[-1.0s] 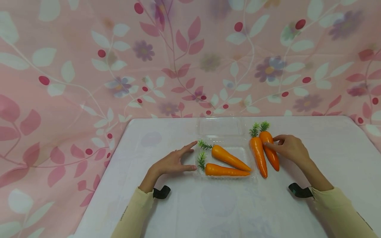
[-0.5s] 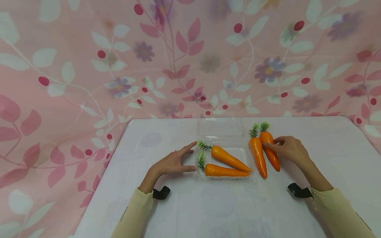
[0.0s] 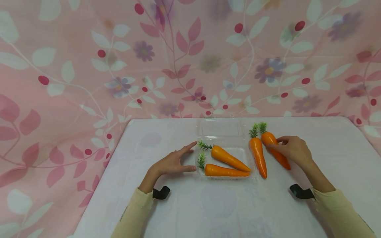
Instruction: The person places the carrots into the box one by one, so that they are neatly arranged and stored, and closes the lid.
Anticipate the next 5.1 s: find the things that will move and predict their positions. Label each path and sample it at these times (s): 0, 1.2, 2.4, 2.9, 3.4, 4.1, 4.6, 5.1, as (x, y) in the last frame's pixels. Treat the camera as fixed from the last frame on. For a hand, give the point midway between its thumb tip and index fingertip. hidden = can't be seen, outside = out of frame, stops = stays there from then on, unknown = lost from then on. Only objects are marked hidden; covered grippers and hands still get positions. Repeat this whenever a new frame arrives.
orange toy carrot with green top: (275, 149) (275, 140) (258, 141) (250, 139) (241, 139) (233, 141) (231, 147) (229, 149)
right hand: (273, 145) (272, 136) (256, 138) (248, 136) (239, 137) (230, 139) (226, 145) (225, 148)

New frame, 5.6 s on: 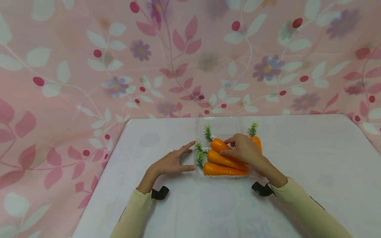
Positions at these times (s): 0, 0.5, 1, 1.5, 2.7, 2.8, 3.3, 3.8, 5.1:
orange toy carrot with green top: (257, 148) (257, 148) (257, 148) (257, 148) (257, 148) (257, 148) (257, 148) (257, 148) (258, 156)
right hand: (221, 150) (219, 150) (221, 151) (222, 152) (235, 144) (236, 144) (246, 142) (251, 143) (257, 143)

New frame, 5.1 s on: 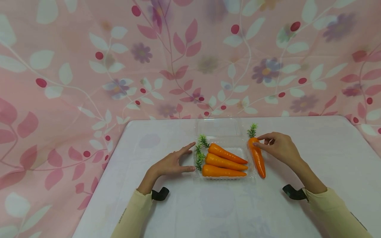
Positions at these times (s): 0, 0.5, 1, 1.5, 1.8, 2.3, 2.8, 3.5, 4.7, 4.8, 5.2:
orange toy carrot with green top: (256, 155) (256, 154) (255, 155) (257, 155) (259, 155) (265, 155) (266, 155) (268, 150) (254, 145) (252, 145) (245, 145)
right hand: (256, 144) (257, 145) (255, 146) (257, 148) (259, 148) (261, 149) (262, 147) (263, 142) (248, 137) (246, 138) (238, 139)

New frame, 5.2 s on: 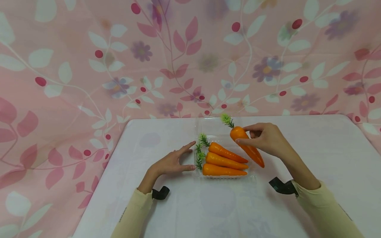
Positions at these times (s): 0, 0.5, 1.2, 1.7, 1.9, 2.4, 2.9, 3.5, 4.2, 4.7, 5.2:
orange toy carrot with green top: (246, 145) (237, 146) (228, 153) (226, 158) (226, 160) (225, 163) stops
right hand: (239, 138) (229, 141) (218, 149) (216, 155) (216, 157) (213, 161) (214, 164) (232, 145) (246, 126) (244, 122) (244, 123)

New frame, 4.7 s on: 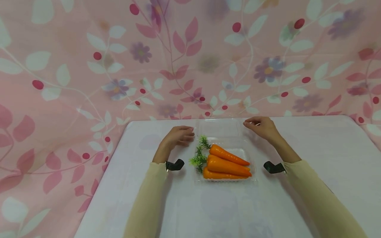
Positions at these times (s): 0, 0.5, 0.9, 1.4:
left hand: (192, 129) (194, 127) (195, 125) (193, 119)

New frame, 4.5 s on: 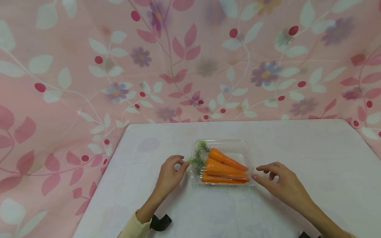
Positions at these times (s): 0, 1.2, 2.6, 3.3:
left hand: (186, 168) (193, 176) (194, 185) (195, 185)
right hand: (254, 175) (255, 183) (256, 186) (254, 182)

